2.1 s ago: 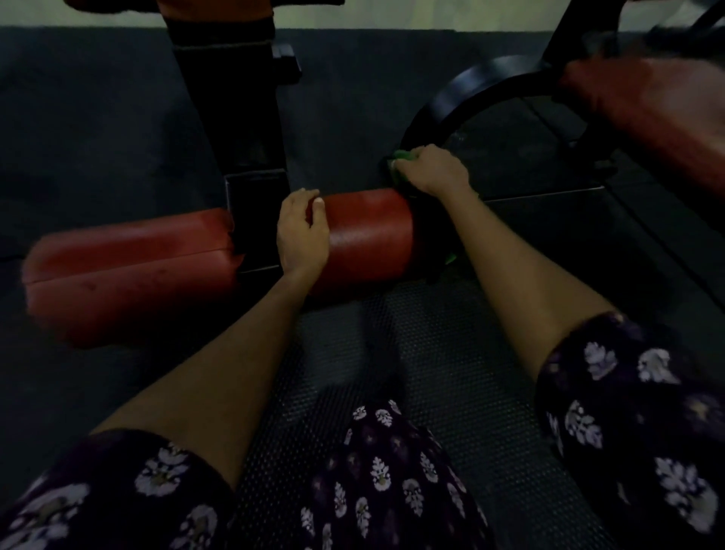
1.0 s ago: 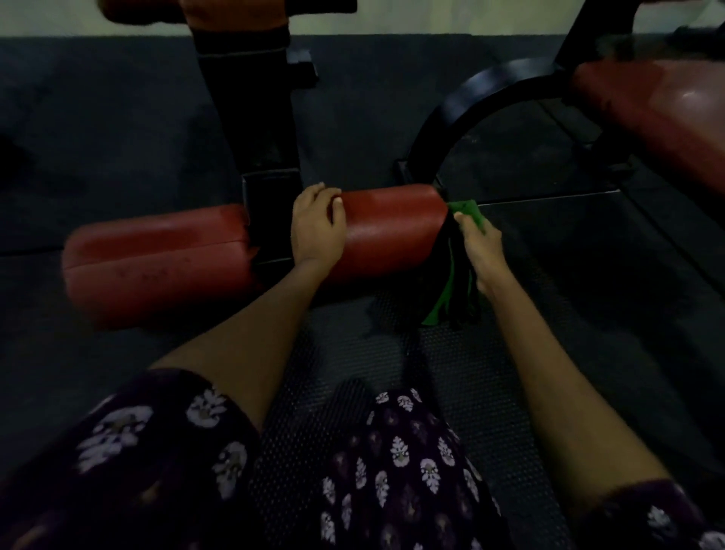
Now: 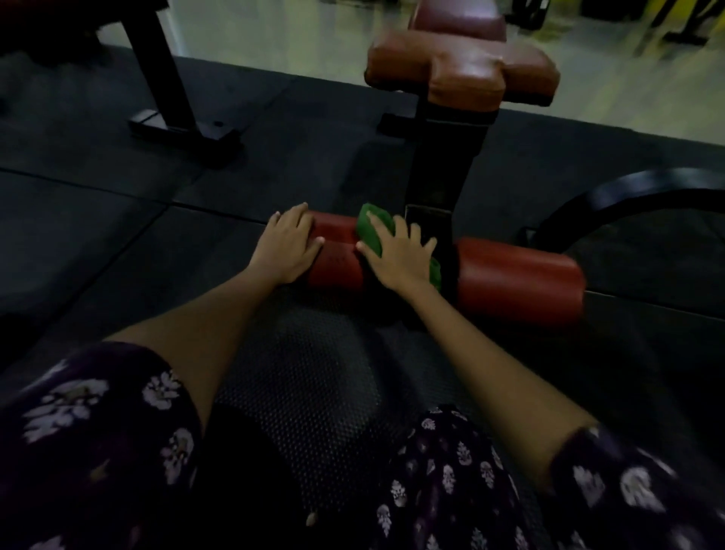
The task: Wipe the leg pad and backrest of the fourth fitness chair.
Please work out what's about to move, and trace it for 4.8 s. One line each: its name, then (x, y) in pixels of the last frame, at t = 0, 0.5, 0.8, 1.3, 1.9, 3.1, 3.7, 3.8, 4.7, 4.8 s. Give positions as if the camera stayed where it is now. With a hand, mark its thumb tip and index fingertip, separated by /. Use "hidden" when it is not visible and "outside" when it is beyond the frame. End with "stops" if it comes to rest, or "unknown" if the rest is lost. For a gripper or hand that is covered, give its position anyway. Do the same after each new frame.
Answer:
green and black cleaning cloth: (391, 247) (381, 244) (389, 228) (377, 221) (361, 222) (325, 212) (370, 254) (373, 258) (358, 280) (378, 284)
left hand: (319, 236)/(308, 215) (322, 229)/(303, 215) (307, 221)/(301, 210) (301, 223)/(299, 209) (302, 224)/(298, 209) (284, 226)/(290, 216) (289, 225)/(295, 212) (292, 223)/(301, 210) (289, 214)/(309, 208) (289, 214)/(309, 208)
right hand: (360, 246)/(374, 218) (361, 238)/(372, 214) (360, 204)/(377, 200) (340, 211)/(352, 200) (333, 226)/(334, 207) (300, 219)/(292, 203) (361, 275)/(347, 238) (365, 280)/(349, 243) (354, 295)/(329, 282) (364, 293)/(340, 286)

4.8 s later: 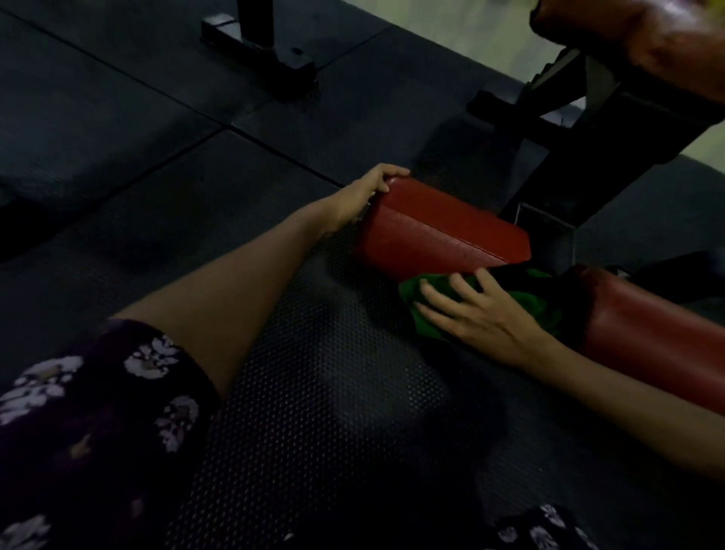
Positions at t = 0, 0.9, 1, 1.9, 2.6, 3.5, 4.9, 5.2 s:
green and black cleaning cloth: (470, 301) (464, 271) (494, 254) (430, 175) (489, 299) (423, 293) outside outside
left hand: (384, 178)/(409, 177) (384, 176)/(401, 174) (391, 176)/(397, 179) (426, 183)/(399, 147) (418, 177)/(418, 168) (413, 182)/(409, 173) (648, 246)/(637, 217) outside/(724, 235)
right hand: (447, 306)/(418, 288) (446, 291)/(452, 237) (472, 258)/(486, 218) (407, 162)/(409, 168) (468, 315)/(459, 275) (375, 306)/(367, 285) outside outside

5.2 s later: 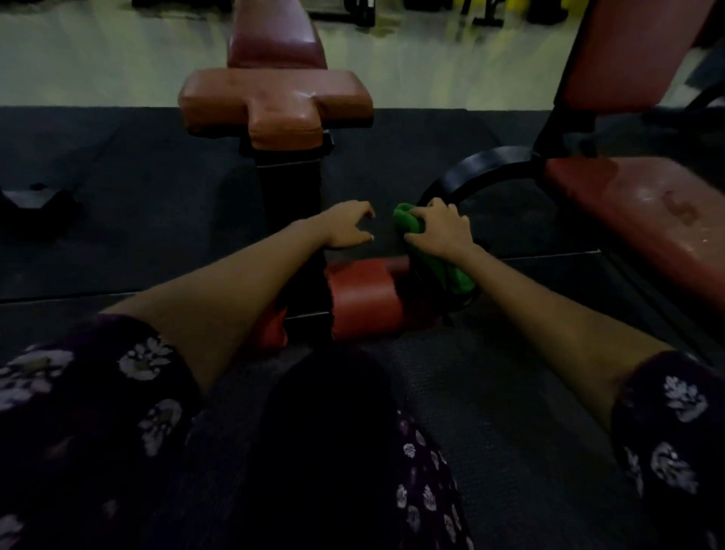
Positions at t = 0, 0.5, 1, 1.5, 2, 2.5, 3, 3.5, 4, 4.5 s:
green and black cleaning cloth: (433, 255) (495, 195) outside outside outside outside outside outside outside outside
left hand: (370, 235)/(368, 213) (424, 169)/(427, 142) outside outside outside outside outside outside outside outside
right hand: (403, 234)/(408, 210) (467, 168)/(471, 147) outside outside outside outside outside outside outside outside

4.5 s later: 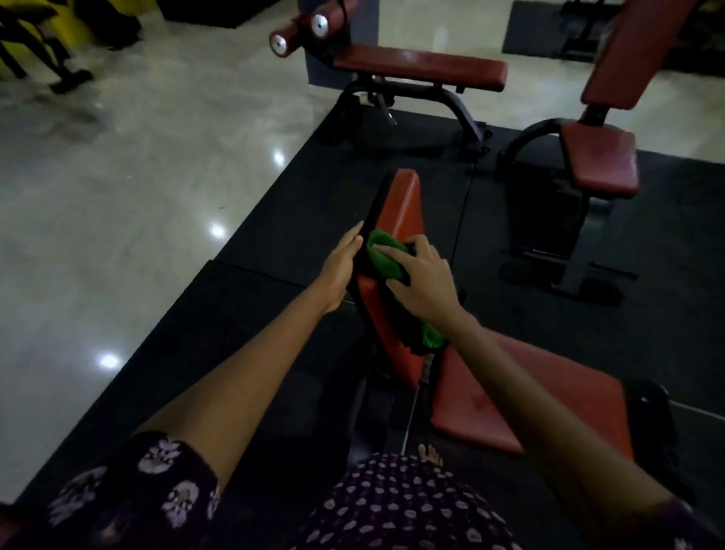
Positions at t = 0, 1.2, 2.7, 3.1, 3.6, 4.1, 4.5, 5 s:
green and black cleaning cloth: (402, 289) (393, 292) (401, 309) (404, 312) (405, 316) (401, 333) (401, 321) (397, 286)
left hand: (361, 238)/(366, 224) (382, 232)/(386, 212) (395, 239)/(383, 216) stops
right hand: (385, 278)/(376, 243) (401, 273)/(415, 267) (396, 289)/(408, 272) (401, 284)/(403, 266) (410, 281)/(418, 271) (421, 298)/(426, 303) (417, 285)/(422, 281) (417, 249)/(418, 248)

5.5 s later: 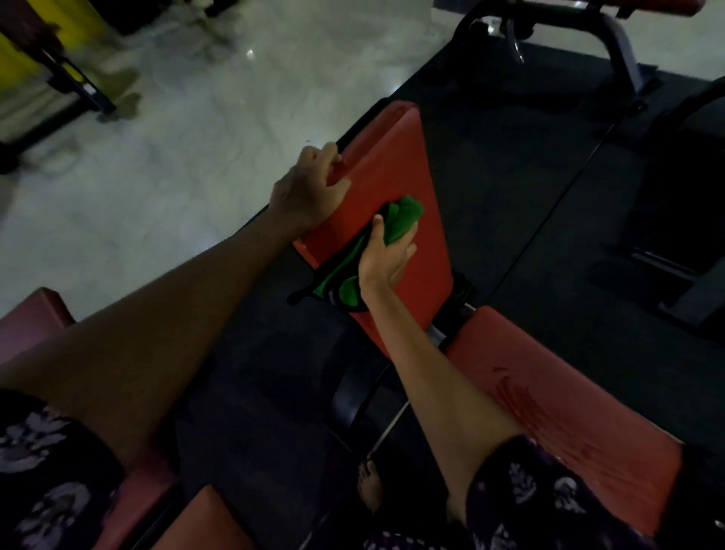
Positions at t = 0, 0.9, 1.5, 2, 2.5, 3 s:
green and black cleaning cloth: (362, 252) (415, 224) (386, 302) (391, 315) (384, 319) (389, 309)
left hand: (345, 176)/(333, 156) (366, 172)/(362, 128) (371, 192)/(374, 155) (374, 196)/(384, 150) (376, 204)/(370, 144) (378, 203)/(352, 142)
right hand: (380, 216)/(413, 220) (434, 189)/(451, 189) (411, 276)/(424, 278) (409, 291)/(421, 293) (404, 292)/(416, 296) (408, 283)/(423, 282)

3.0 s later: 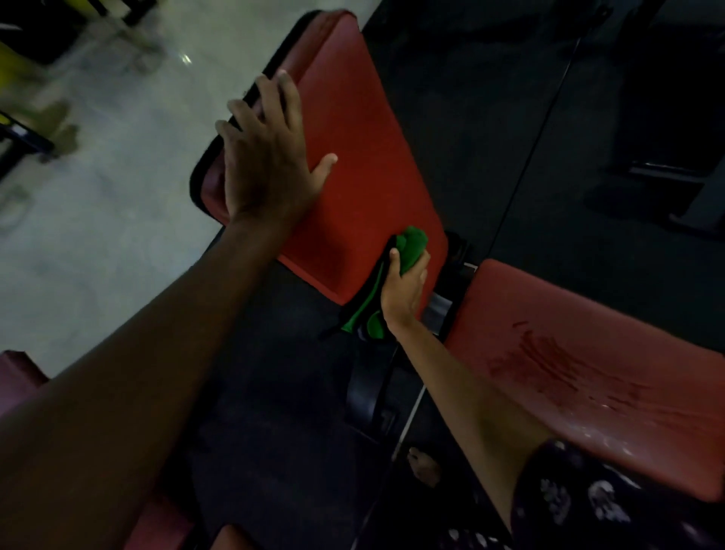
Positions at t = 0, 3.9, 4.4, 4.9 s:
green and black cleaning cloth: (382, 286) (391, 215) (434, 232) (409, 314)
right hand: (396, 250)/(414, 246) (389, 169)/(410, 150) (443, 195)/(457, 194) (424, 275)/(431, 278)

